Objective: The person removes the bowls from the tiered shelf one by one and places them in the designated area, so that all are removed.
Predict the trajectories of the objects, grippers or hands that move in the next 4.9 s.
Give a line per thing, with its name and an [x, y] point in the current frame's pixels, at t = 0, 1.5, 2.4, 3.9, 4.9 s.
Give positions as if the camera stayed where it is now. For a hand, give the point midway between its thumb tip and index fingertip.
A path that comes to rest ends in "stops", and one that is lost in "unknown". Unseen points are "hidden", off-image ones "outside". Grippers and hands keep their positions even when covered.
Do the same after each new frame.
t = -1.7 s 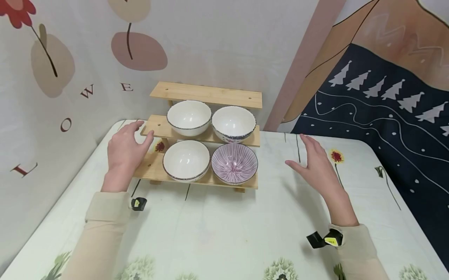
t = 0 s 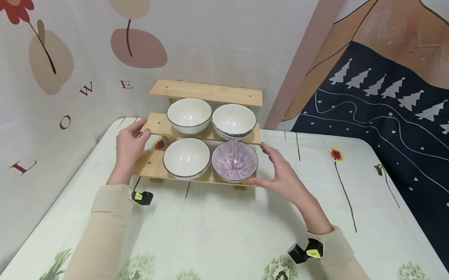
purple striped bowl: [234, 162] [234, 161] [254, 163] [280, 154] [280, 144]
right hand: [249, 162] [234, 162] [255, 163] [281, 155] [280, 145]

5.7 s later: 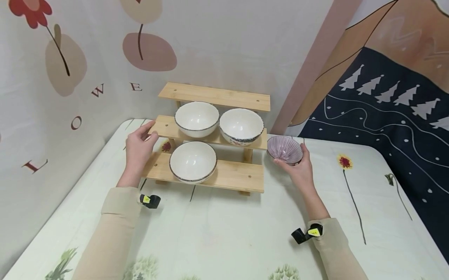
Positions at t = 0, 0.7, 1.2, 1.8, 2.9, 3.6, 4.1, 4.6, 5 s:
right hand: [285, 151] [285, 155] [285, 158] [287, 160] [287, 177] [274, 182] [266, 181] [252, 176] [237, 174]

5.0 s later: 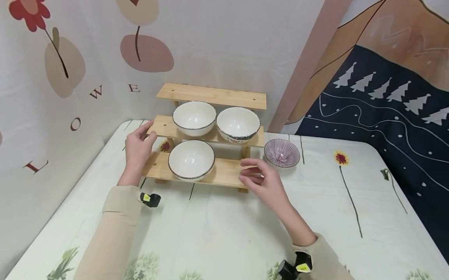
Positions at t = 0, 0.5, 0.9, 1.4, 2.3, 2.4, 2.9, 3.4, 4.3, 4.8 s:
white bowl with dark rim: [192, 160] [192, 160] [192, 160] [192, 160] [191, 160] [191, 160] [195, 162] [203, 165] [225, 169] [239, 171]
right hand: [234, 171] [217, 167] [205, 163] [194, 160] [191, 160] [191, 159] [193, 161] [201, 164] [223, 168] [238, 171]

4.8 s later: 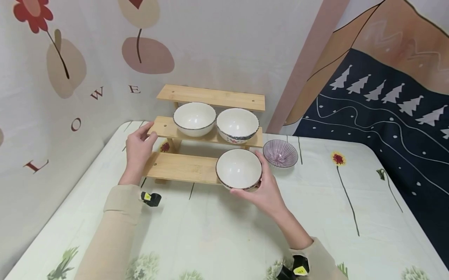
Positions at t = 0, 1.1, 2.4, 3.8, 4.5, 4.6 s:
white bowl with dark rim: [239, 170] [278, 167] [314, 157] [319, 157] stops
right hand: [238, 170] [278, 168] [314, 158] stops

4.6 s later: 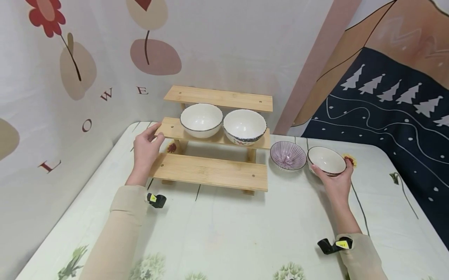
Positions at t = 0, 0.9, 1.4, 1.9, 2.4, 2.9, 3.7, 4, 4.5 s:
right hand: [326, 162] [326, 163] [325, 164] [326, 165] [327, 166] [333, 167] [343, 171] [341, 172] [332, 176]

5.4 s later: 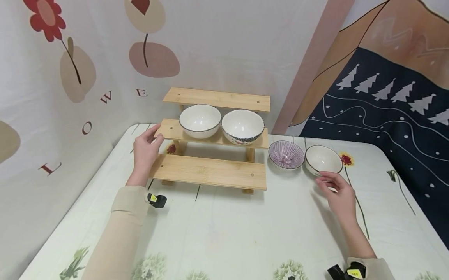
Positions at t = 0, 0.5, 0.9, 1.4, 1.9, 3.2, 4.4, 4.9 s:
right hand: [313, 178] [307, 178] [303, 177] [297, 174] [293, 168] [274, 145] [256, 136] [250, 133]

